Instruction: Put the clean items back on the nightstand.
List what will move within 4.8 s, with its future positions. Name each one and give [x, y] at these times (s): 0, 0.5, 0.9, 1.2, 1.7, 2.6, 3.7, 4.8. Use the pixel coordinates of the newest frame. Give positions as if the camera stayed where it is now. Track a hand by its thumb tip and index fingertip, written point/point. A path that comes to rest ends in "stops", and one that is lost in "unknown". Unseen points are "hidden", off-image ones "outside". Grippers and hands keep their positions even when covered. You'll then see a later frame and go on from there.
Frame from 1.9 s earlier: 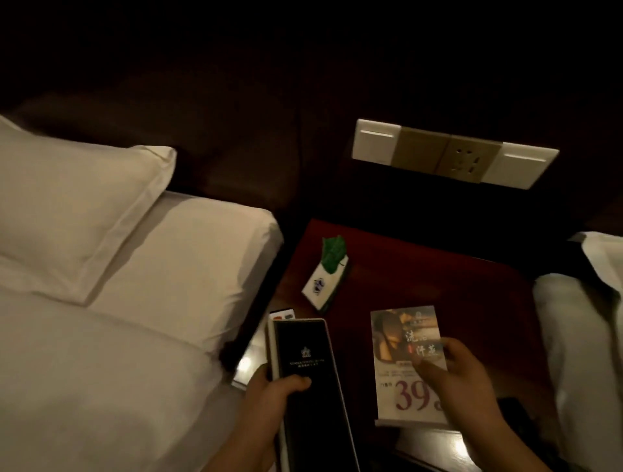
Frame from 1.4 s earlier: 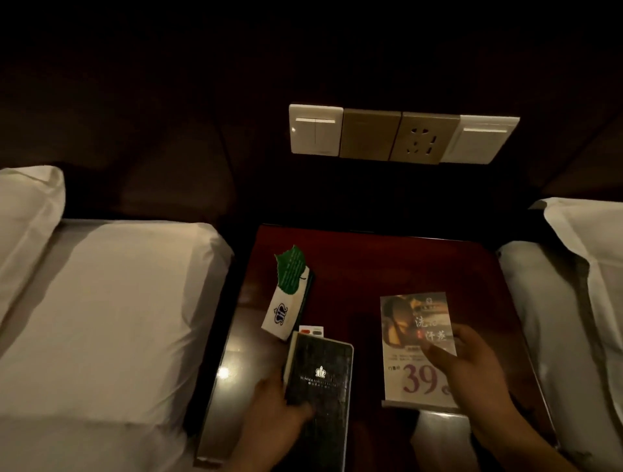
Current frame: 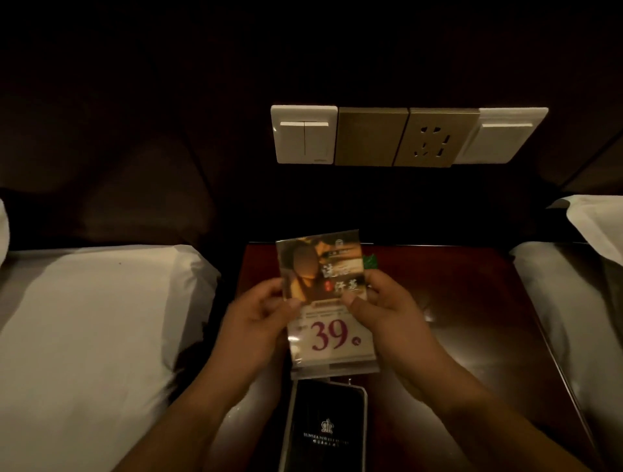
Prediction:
acrylic promotional sign marked 39: [327, 304] [258, 263] [263, 258] [267, 259] [271, 265] [278, 256] stops
white card stand with green leaf: [370, 263] [334, 306] [347, 300] [361, 298] [369, 298] [373, 266] [373, 267] [370, 260]
left hand: [300, 301]/[308, 286] [235, 262]/[240, 260] [243, 260]/[246, 254] [245, 260]/[250, 254] [249, 274]/[255, 271] [258, 266]/[265, 263] [256, 302]/[250, 262] [273, 330]/[270, 317]
right hand: [343, 293]/[335, 284] [359, 287]/[344, 246] [372, 283]/[369, 263] [387, 283]/[387, 269] [398, 298]/[407, 276] [402, 255]/[403, 248] [312, 281]/[305, 258] [399, 266]/[404, 262]

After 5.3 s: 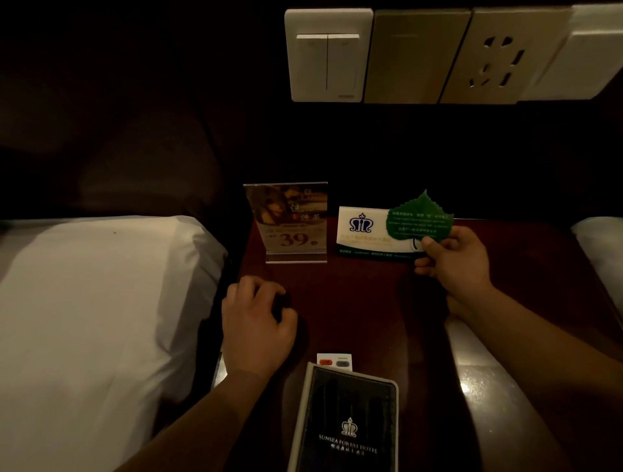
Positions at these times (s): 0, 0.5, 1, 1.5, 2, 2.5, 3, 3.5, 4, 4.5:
black hotel folder with white remote: [347, 438] [347, 438] [347, 438] [347, 438] [347, 438] [347, 438] [347, 438] outside [307, 468] [307, 464]
left hand: [284, 308]/[281, 296] [289, 307]/[284, 293] [288, 305]/[283, 291] [287, 307]/[284, 292] [296, 296]/[287, 267] [302, 296]/[287, 268] [298, 303]/[288, 274] outside/[272, 438] outside/[268, 467] outside/[258, 445]
right hand: [428, 238]/[433, 233] [421, 235]/[427, 230] [420, 238]/[426, 231] [418, 244]/[425, 232] [415, 252]/[422, 235] [415, 256]/[423, 235] [429, 293]/[443, 274] outside/[408, 439] outside/[332, 430] outside/[338, 449]

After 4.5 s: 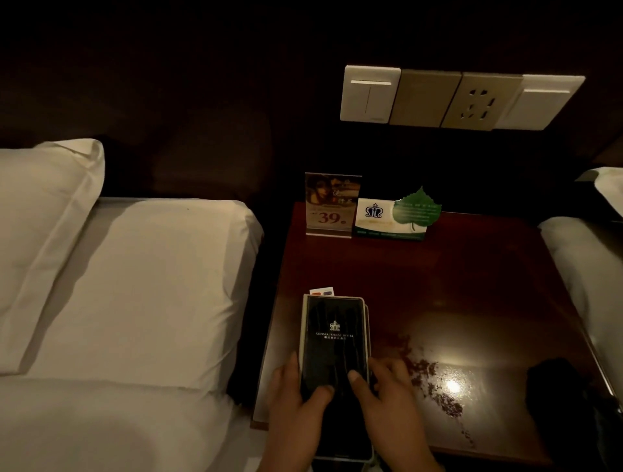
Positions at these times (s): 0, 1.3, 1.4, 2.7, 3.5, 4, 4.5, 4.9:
black hotel folder with white remote: [336, 376] [339, 367] [340, 368] [337, 364] [327, 366] [331, 367] stops
left hand: [330, 385]/[311, 346] [323, 369]/[304, 335] [323, 369]/[304, 334] [333, 376]/[301, 327] [320, 382]/[287, 333] [316, 373]/[289, 327] stops
right hand: [352, 371]/[362, 355] [321, 300]/[327, 271] [323, 299]/[331, 270] [353, 373]/[359, 358] [343, 375]/[340, 370] [329, 292]/[338, 284] [309, 300]/[331, 280] [360, 325]/[373, 305]

